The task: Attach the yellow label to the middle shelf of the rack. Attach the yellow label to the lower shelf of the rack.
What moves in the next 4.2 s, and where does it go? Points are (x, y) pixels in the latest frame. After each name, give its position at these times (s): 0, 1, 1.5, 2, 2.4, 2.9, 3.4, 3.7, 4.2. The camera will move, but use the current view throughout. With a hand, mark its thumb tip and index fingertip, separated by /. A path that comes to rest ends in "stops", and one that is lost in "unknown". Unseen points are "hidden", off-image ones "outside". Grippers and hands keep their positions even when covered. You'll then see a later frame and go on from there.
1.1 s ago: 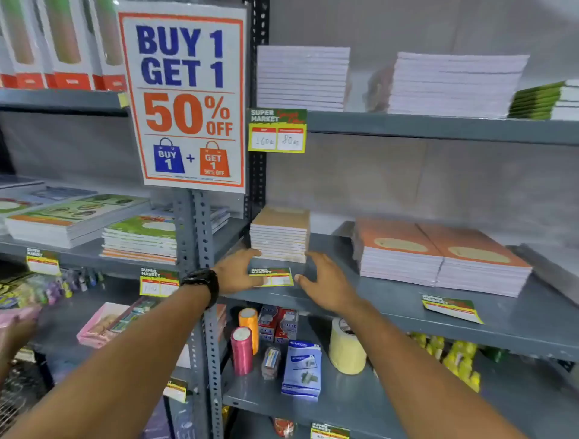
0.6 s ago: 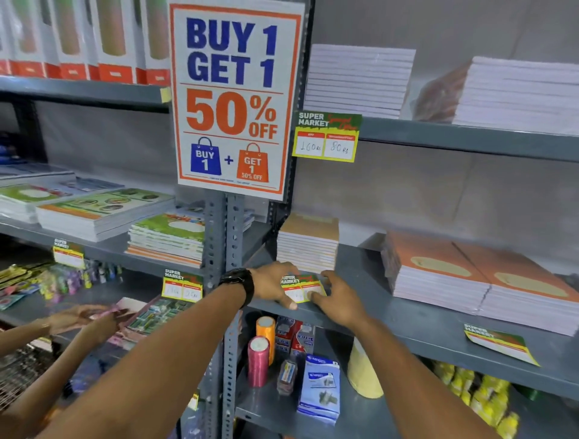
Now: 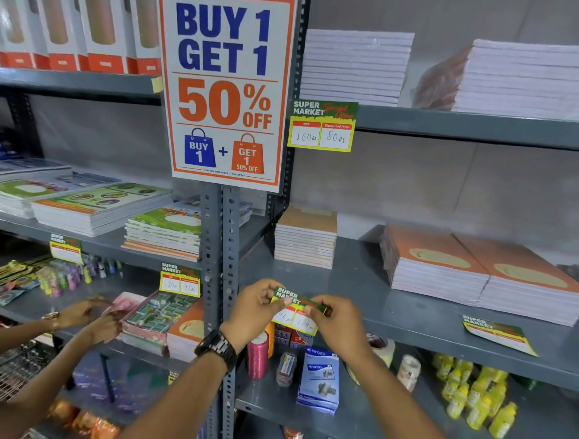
yellow and green price label: (499, 335) (499, 335) (499, 335) (493, 331) (493, 333) (527, 362) (510, 375) (507, 371) (504, 368)
left hand: (291, 301)/(285, 292) (287, 303)/(271, 295) (280, 314)/(280, 290) (447, 328)/(442, 316) (504, 333)/(468, 302) (533, 356)/(535, 351) (519, 376)/(512, 360) (508, 371)/(508, 360) (503, 361)/(488, 346)
right hand: (306, 309)/(304, 306) (301, 306)/(311, 300) (297, 303)/(311, 297) (496, 335)/(498, 330) (515, 332)/(517, 325) (548, 360)/(542, 352) (534, 381)/(533, 362) (535, 380)/(527, 361) (530, 370)/(535, 362)

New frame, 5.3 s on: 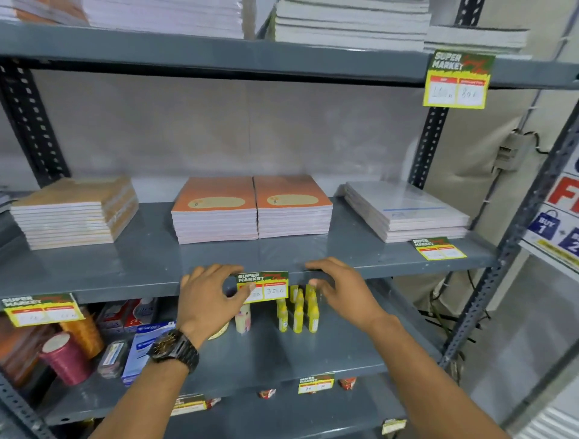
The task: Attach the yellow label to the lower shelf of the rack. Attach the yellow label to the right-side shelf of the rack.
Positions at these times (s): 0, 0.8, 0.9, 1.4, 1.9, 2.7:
yellow and green price label: (438, 249) (431, 249) (430, 249) (446, 266) (440, 274) (432, 274)
left hand: (251, 284)/(242, 270) (436, 248)/(416, 237) (432, 245)/(416, 235) (447, 254)/(443, 250) (445, 265)/(442, 263) (425, 260)/(428, 261)
right hand: (313, 281)/(307, 266) (449, 243)/(454, 239) (446, 244)/(449, 239) (459, 257)/(463, 253) (454, 267)/(454, 264) (436, 266)/(445, 257)

